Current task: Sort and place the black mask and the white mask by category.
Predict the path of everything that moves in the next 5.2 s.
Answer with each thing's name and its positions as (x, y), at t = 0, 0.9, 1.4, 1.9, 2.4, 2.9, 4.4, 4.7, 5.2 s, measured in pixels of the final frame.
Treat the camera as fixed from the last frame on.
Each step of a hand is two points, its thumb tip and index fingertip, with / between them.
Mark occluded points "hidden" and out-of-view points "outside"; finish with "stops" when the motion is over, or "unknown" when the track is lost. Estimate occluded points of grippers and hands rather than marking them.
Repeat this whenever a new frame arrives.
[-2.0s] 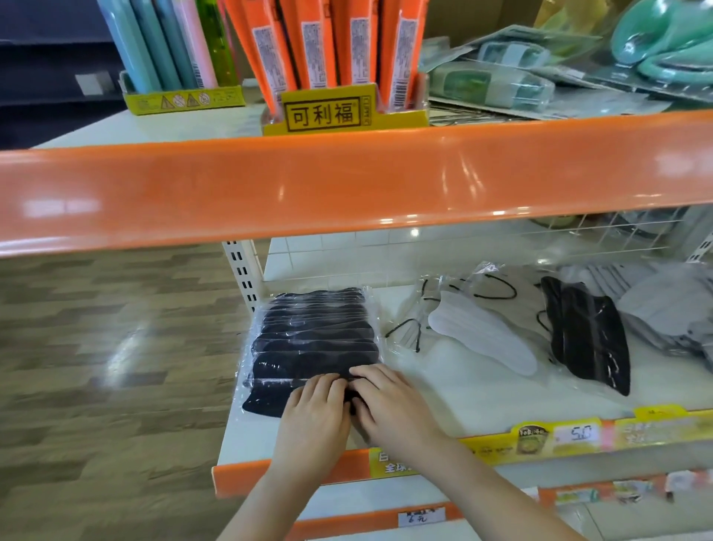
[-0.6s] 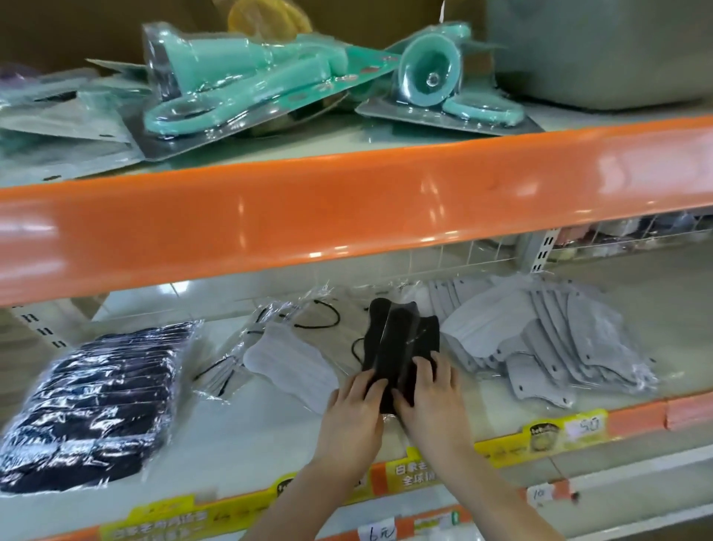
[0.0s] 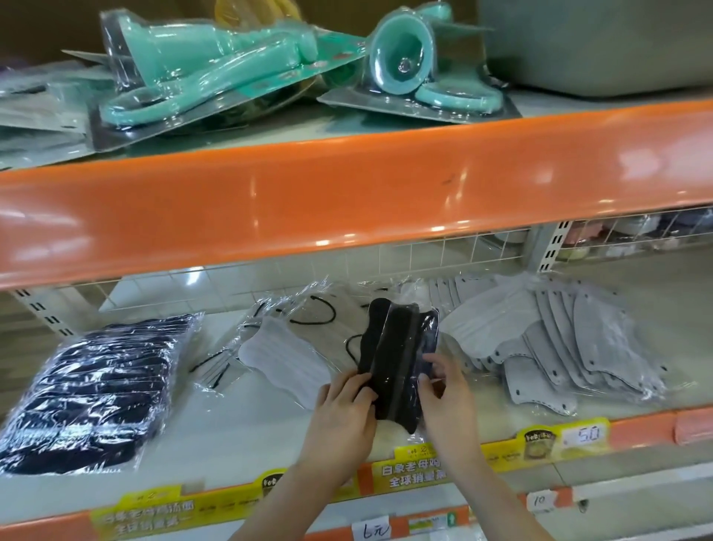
black mask in clear wrapper: (403, 366) (314, 384) (145, 376) (22, 443) (34, 452) (32, 442) (51, 452) stops
black mask in clear wrapper: (374, 326) (374, 326) (374, 326) (374, 326) (374, 326) (374, 326) (374, 326) (391, 349) (387, 368)
left hand: (373, 406)/(375, 404) (276, 376)/(281, 382) (129, 372)/(140, 372) outside/(15, 438) (28, 488)/(39, 466) (24, 472)/(57, 444) (335, 422)/(349, 414) (357, 417)/(363, 398) (373, 412)/(375, 410)
right hand: (423, 374)/(420, 354) (372, 392)/(374, 385) (237, 374)/(226, 369) (121, 463)/(117, 430) (123, 484)/(120, 439) (86, 458)/(98, 448) (388, 399)/(389, 392) (398, 409)/(411, 381) (409, 387)/(408, 366)

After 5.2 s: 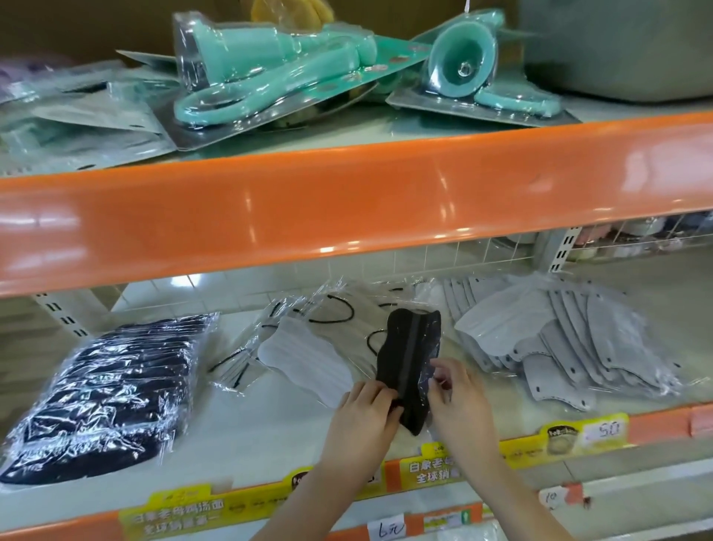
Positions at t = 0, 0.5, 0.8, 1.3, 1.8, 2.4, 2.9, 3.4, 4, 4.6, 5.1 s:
black mask in clear wrapper: (409, 366) (403, 332) (355, 367) (267, 355) (117, 398) (108, 443) (122, 433) (122, 441) (104, 450) stops
left hand: (398, 409)/(398, 408) (372, 386)/(380, 370) (320, 369)/(330, 368) (207, 354)/(213, 355) (43, 405)/(57, 401) (44, 492)/(50, 474) (53, 466)/(64, 459) (65, 451)/(94, 444) (230, 419)/(242, 416) (385, 394)/(388, 395) (466, 363)/(469, 348)
right hand: (430, 385)/(429, 364) (392, 376)/(372, 369) (398, 379)/(394, 361) (304, 355)/(313, 359) (160, 406)/(158, 402) (134, 456)/(136, 453) (130, 457)/(144, 445) (127, 448)/(135, 444) (275, 407)/(274, 397) (432, 384)/(431, 382) (481, 341)/(506, 312)

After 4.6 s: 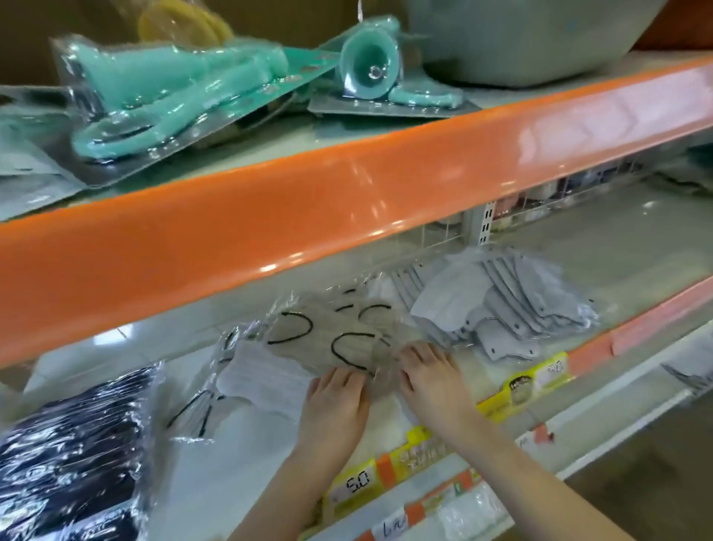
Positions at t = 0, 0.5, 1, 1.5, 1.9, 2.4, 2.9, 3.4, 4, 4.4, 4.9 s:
black mask in clear wrapper: hidden hidden hidden hidden hidden hidden (387, 289) (365, 356) (358, 366) (330, 355) (249, 370)
black mask in clear wrapper: hidden hidden hidden hidden hidden hidden (378, 288) (365, 367) (363, 401) (349, 411) (363, 378)
black mask in clear wrapper: hidden hidden hidden hidden hidden hidden (383, 282) (361, 335) (355, 341) (353, 334) (350, 325)
black mask in clear wrapper: hidden hidden hidden hidden hidden hidden (376, 280) (339, 331) (337, 328) (332, 330) (325, 334)
left hand: (362, 394)/(364, 394) (429, 344)/(428, 329) (432, 322)/(422, 312) (425, 331)/(425, 316) (445, 313)/(434, 322) (449, 308)/(451, 308) (357, 341)/(361, 320) (377, 403)/(362, 382) (331, 379)/(310, 357) (296, 376)/(293, 384) (183, 391)/(189, 391)
right hand: (403, 372)/(401, 371) (437, 320)/(452, 289) (442, 330)/(459, 299) (473, 292)/(481, 302) (489, 289)/(502, 306) (485, 302)/(499, 315) (463, 298)/(449, 298) (414, 406)/(399, 374) (379, 369)/(376, 355) (343, 380)/(346, 351) (285, 419)/(276, 366)

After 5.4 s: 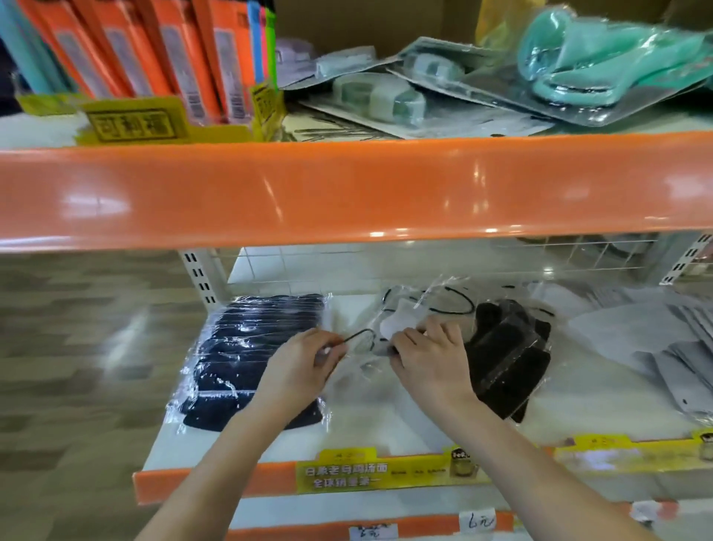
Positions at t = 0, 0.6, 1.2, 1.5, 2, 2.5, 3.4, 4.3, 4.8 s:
black mask in clear wrapper: (362, 348) (274, 377) (264, 407) (267, 402) (252, 402) (238, 418) stops
black mask in clear wrapper: (508, 366) (508, 366) (508, 366) (508, 366) (508, 366) (492, 361) (490, 364) (450, 369) (341, 348)
left hand: (341, 345)/(343, 341) (225, 380)/(229, 381) (221, 441)/(220, 423) (226, 424)/(232, 416) (284, 406)/(287, 406) (428, 407)/(436, 403) (485, 436)/(482, 410) (430, 376)/(424, 378) (306, 353)/(310, 346)
right hand: (401, 347)/(406, 355) (318, 390)/(305, 382) (296, 436)/(289, 412) (283, 428)/(288, 420) (301, 405)/(296, 405) (467, 399)/(462, 381) (506, 414)/(500, 384) (498, 356)/(487, 355) (382, 357)/(371, 356)

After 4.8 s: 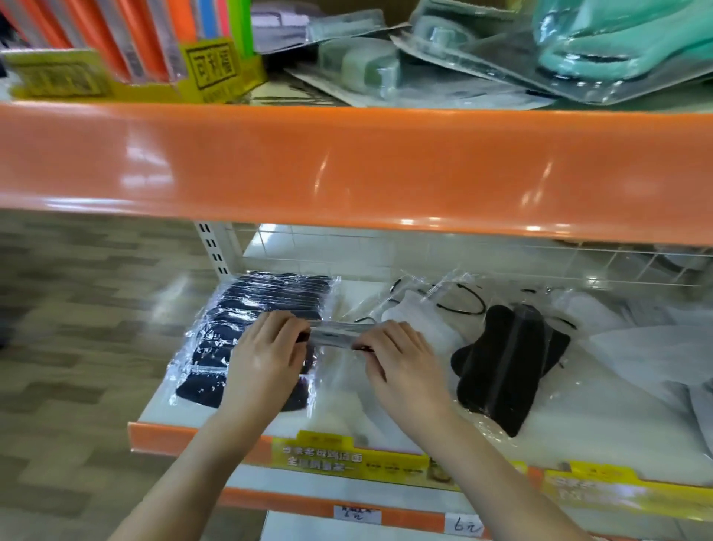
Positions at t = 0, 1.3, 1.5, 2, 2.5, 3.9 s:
black mask in clear wrapper: (334, 334) (242, 385) (242, 378) (246, 384) (238, 378) (252, 397)
left hand: (295, 335)/(301, 328) (243, 391)/(237, 384) (231, 381)/(240, 380) (222, 415)/(240, 369) (269, 395)/(269, 385) (497, 415)/(485, 395)
right hand: (371, 349)/(361, 345) (285, 390)/(281, 383) (280, 389)/(280, 382) (271, 392)/(277, 388) (279, 394)/(278, 387) (522, 400)/(542, 379)

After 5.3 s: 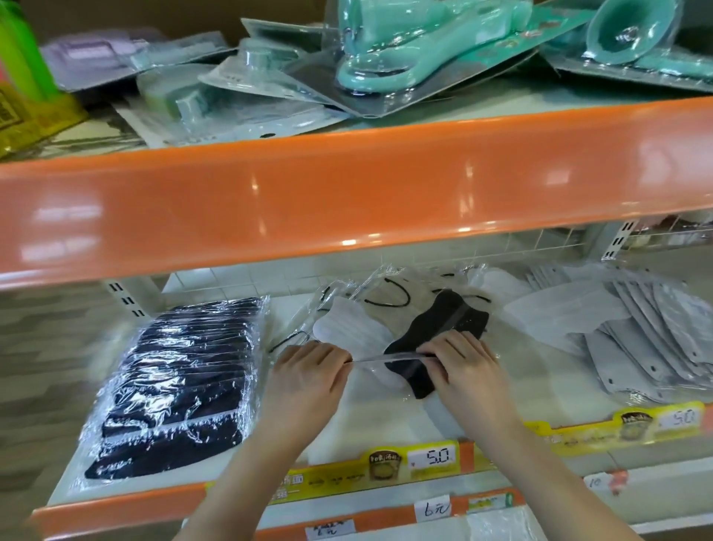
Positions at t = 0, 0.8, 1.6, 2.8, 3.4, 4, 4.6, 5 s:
black mask in clear wrapper: (384, 358) (193, 384) (178, 438) (199, 436) (173, 448) stops
black mask in clear wrapper: (438, 335) (438, 335) (438, 335) (438, 335) (438, 335) (439, 336) (447, 346) (432, 363)
left hand: (344, 360)/(342, 365) (141, 384)/(148, 381) (131, 476)/(126, 467) (185, 444)/(186, 446) (343, 389)/(342, 395) (440, 394)/(422, 372) (421, 389)/(418, 388) (418, 390)/(398, 387)
right hand: (430, 352)/(426, 354) (242, 386)/(240, 383) (218, 443)/(222, 441) (225, 431)/(226, 436) (394, 385)/(389, 377) (459, 389)/(449, 358) (457, 384)/(447, 364) (465, 370)/(462, 372)

